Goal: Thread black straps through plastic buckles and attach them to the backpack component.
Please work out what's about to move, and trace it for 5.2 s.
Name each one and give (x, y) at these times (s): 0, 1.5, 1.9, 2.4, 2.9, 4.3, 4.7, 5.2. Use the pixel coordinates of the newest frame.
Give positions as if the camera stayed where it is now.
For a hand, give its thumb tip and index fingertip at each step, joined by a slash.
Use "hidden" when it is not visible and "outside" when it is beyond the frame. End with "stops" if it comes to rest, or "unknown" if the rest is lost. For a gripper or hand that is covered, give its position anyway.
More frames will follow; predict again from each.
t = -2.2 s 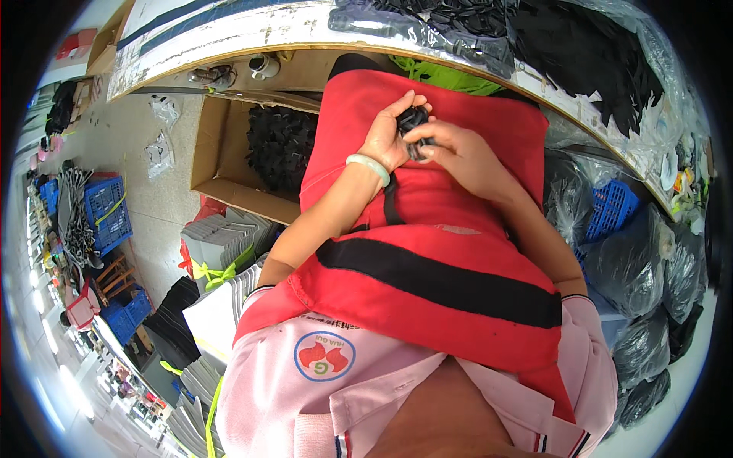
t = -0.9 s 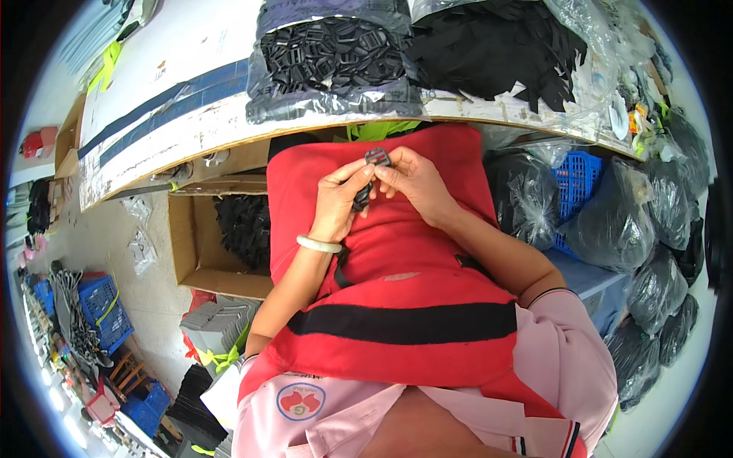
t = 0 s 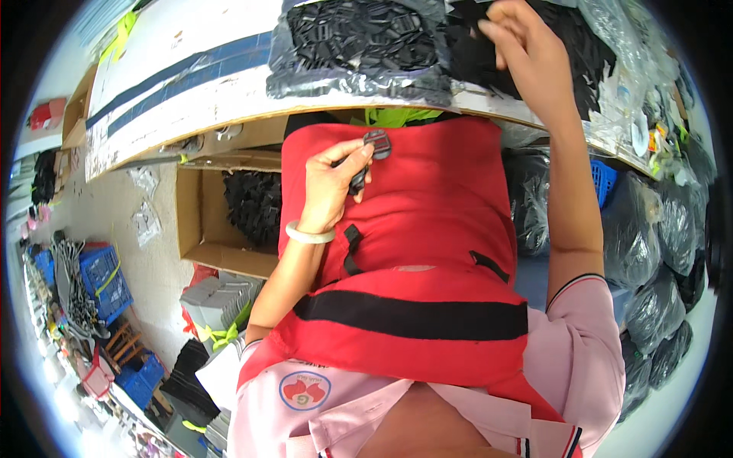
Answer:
handful of black plastic buckles: (357, 181) (359, 174) (343, 180) hidden hidden (352, 217) (354, 212) (363, 211)
black plastic buckle: (377, 144) (379, 148) (378, 156) (388, 195) (377, 206) hidden hidden hidden
black webbing strap: hidden (392, 169) (384, 176) (384, 179) (370, 180) hidden hidden hidden
black plastic buckle: hidden hidden hidden hidden hidden (375, 190) (374, 188) (390, 182)
left hand: (371, 149)/(375, 147) (371, 154)/(373, 145) (375, 170)/(375, 155) (381, 205)/(384, 194) (367, 214)/(370, 203) (360, 180)/(382, 193) (364, 184)/(370, 195) (377, 182)/(383, 182)
right hand: (484, 33)/(485, 32) (394, 158)/(399, 163) (389, 159)/(388, 156) (391, 168)/(386, 170) (372, 166)/(373, 162) (395, 191)/(392, 183) (468, 109)/(462, 98) (492, 48)/(497, 44)

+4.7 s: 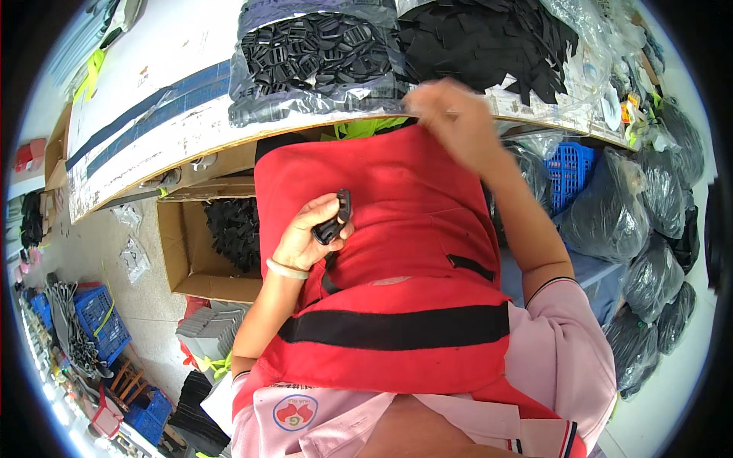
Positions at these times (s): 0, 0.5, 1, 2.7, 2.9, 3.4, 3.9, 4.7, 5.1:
handful of black plastic buckles: (326, 231) (336, 229) (334, 219) (335, 214) (343, 226) (312, 199) (313, 204) (314, 211) (304, 221)
black plastic buckle: (344, 205) (359, 197) (355, 186) (359, 186) (375, 206) (336, 174) (332, 173) (333, 185) (338, 205)
black webbing strap: hidden hidden hidden (342, 167) (350, 176) (365, 209) (368, 204) (348, 206) (341, 223)
black webbing strap: hidden hidden hidden hidden hidden (301, 160) (311, 162) (305, 163) (296, 188)
left hand: (333, 203)/(341, 212) (345, 198)/(352, 198) (342, 187)/(348, 187) (353, 195)/(357, 193) (363, 206)/(364, 204) (332, 184)/(331, 178) (333, 191)/(329, 181) (334, 192)/(332, 180) (332, 216)/(331, 204)
right hand: (426, 113)/(419, 102) (447, 46)/(451, 42) (441, 48)/(441, 36) (352, 155)/(355, 145) (352, 154)/(354, 146) (348, 179)/(351, 188) (348, 167)/(341, 168) (344, 188)/(349, 194) (344, 197)/(344, 204)

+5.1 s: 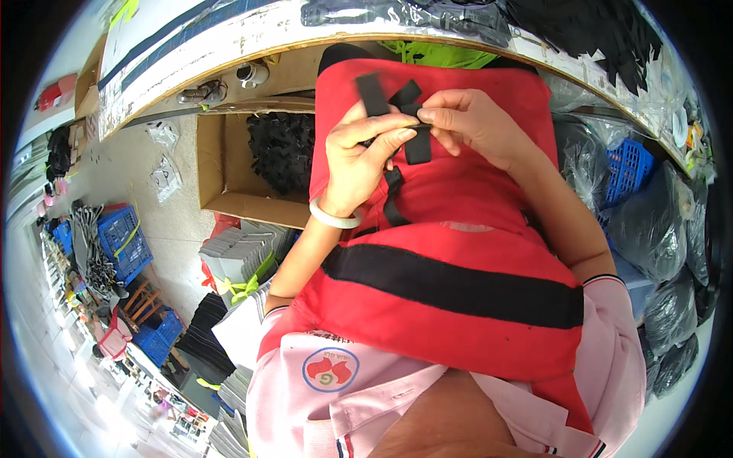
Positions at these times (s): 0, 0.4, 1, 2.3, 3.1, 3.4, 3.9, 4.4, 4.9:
handful of black plastic buckles: (374, 135) (360, 146) (382, 156) (373, 157) (382, 146) (368, 139) (360, 132) stops
black plastic buckle: (417, 124) (409, 133) (413, 137) (248, 220) hidden hidden hidden hidden hidden
black webbing strap: (417, 143) (409, 151) (411, 127) (234, 226) hidden hidden hidden hidden hidden
black webbing strap: (372, 95) (335, 114) (359, 110) (351, 114) (385, 116) (387, 107) (393, 98) (414, 89) (418, 120)
black plastic buckle: hidden hidden hidden hidden hidden hidden (374, 121) (396, 105) (389, 102)
left hand: (409, 134)/(411, 120) (396, 141)/(395, 123) (404, 144)/(406, 124) (394, 141)/(396, 138) (355, 101)/(388, 113) (346, 96)/(387, 108) (339, 99)/(354, 94) (387, 113)/(390, 108) (386, 116)/(380, 107)
right hand: (427, 115)/(423, 125) (427, 126)/(429, 124) (424, 128)/(429, 123) (326, 106)/(331, 79) (382, 134)/(390, 139) (378, 125)/(374, 122) (384, 110)/(387, 116) (415, 83)/(417, 95) (413, 95)/(407, 109)

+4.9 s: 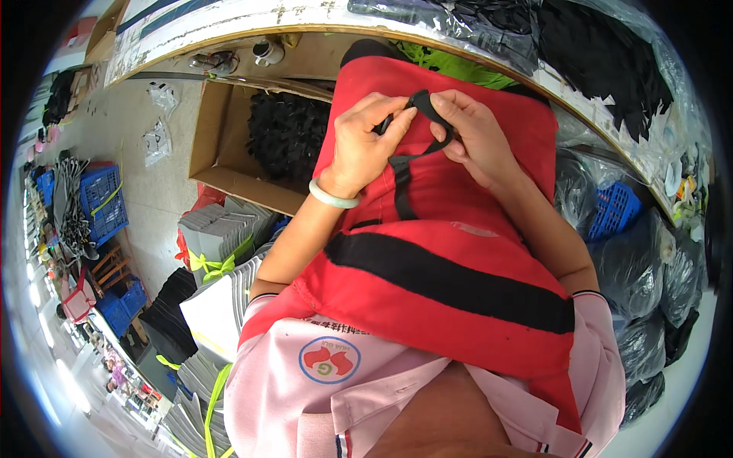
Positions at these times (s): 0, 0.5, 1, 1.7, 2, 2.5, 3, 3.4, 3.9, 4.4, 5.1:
handful of black plastic buckles: (383, 124) (371, 119) (387, 123) hidden hidden hidden (385, 145) (390, 164) (410, 148) (408, 136) (423, 133)
black webbing strap: (441, 124) (434, 128) (432, 110) (414, 133) (424, 130) hidden hidden hidden hidden hidden hidden
black plastic buckle: (417, 101) (418, 102) (413, 99) (419, 119) (430, 142) hidden hidden hidden hidden hidden hidden
black plastic buckle: hidden hidden hidden hidden hidden hidden hidden (420, 146) (441, 123) (441, 101) (466, 119)
left hand: (410, 114)/(407, 104) (411, 115)/(408, 107) (407, 102)/(412, 100) (412, 126)/(415, 113) (420, 148)/(425, 137) (281, 141)/(277, 121) (377, 100)/(408, 114) (411, 133)/(415, 149) (432, 123)/(436, 128) (431, 106)/(437, 111) (457, 127)/(464, 126)
right hand: (441, 99)/(433, 111) (433, 101)/(422, 103) (444, 102)/(439, 101) (438, 106)/(429, 114) (438, 111)/(434, 110) (385, 140)/(379, 130) (402, 139)/(398, 134) (436, 132)/(427, 124) (571, 50)/(573, 41) (566, 29)/(568, 26) (509, 51)/(511, 47)

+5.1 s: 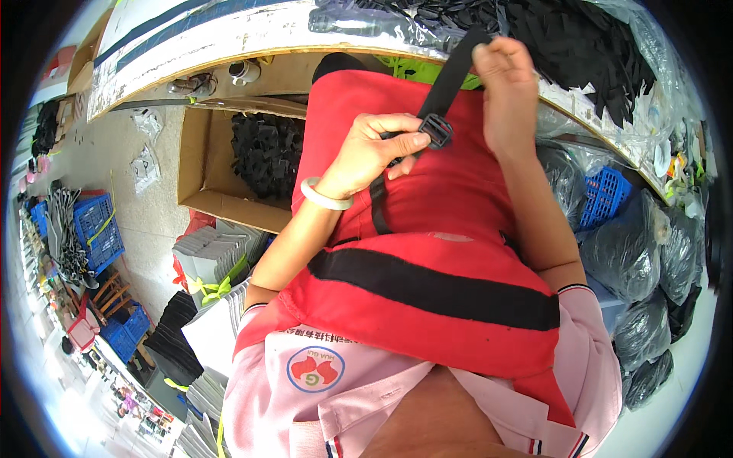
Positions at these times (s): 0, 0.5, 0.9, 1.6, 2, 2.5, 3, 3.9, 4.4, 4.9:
handful of black plastic buckles: (393, 149) (369, 129) (368, 134) (372, 151) (366, 143) (360, 133) hidden hidden hidden (353, 179)
black plastic buckle: (435, 131) (407, 109) (399, 107) (398, 115) (401, 106) (401, 112) (402, 141) (407, 165) (400, 107) hidden
black webbing strap: (456, 71) (444, 150) (442, 150) (421, 155) (421, 123) (408, 120) (401, 155) (411, 139) (417, 87) hidden
black webbing strap: hidden (407, 61) (393, 67) (396, 75) (378, 66) (366, 62) (385, 76) (404, 100) (344, 99) (383, 101)
left hand: (426, 139)/(435, 137) (400, 123)/(405, 113) (401, 124)/(405, 113) (381, 115)/(397, 118) (391, 109)/(400, 108) (397, 123)/(398, 109) (391, 148)/(395, 134) (393, 168)/(398, 159) (361, 153)/(366, 145) (349, 145)/(358, 122)
right hand: (475, 53)/(477, 49) (428, 107)/(417, 98) (419, 112)/(415, 122) (411, 113)/(403, 109) (425, 110)/(426, 111) (419, 108)/(415, 109) (419, 133)/(406, 140) (426, 114)/(420, 114) (426, 81)/(424, 70) (387, 83)/(385, 89)

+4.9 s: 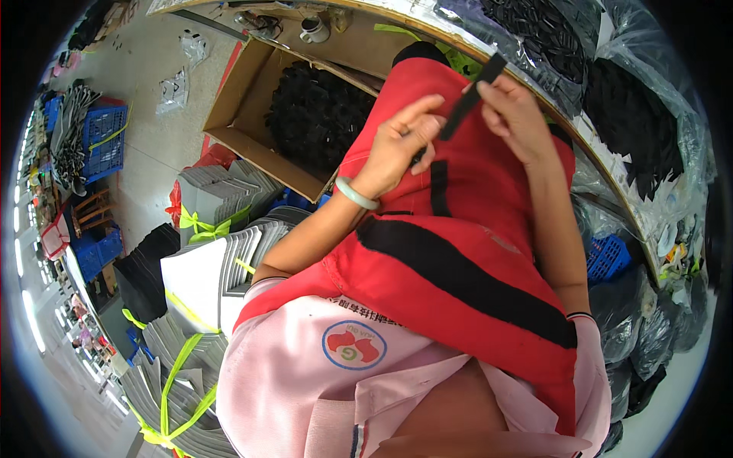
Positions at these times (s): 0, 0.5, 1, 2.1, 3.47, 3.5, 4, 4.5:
handful of black plastic buckles: (418, 156) hidden hidden (406, 113) (409, 124) (409, 128) (402, 143) (294, 136)
black webbing strap: (471, 97) (450, 127) (450, 79) (460, 134) (449, 136) (450, 139) (450, 131) hidden
black plastic buckle: hidden hidden hidden (442, 96) (458, 124) (458, 128) (450, 146) hidden
left hand: (429, 123)/(439, 107) (433, 98)/(449, 91) (426, 85)/(431, 85) (434, 108)/(435, 97) (446, 126)/(454, 117) (445, 129)/(454, 122) (432, 146)/(441, 140) (295, 114)/(296, 103)
right hand: (482, 84)/(475, 88) (439, 131)/(440, 130) (435, 91)/(431, 88) (462, 107)/(454, 117) (479, 114)/(471, 121) (475, 119)/(468, 125) (461, 113)/(465, 111) (588, 103)/(587, 102)

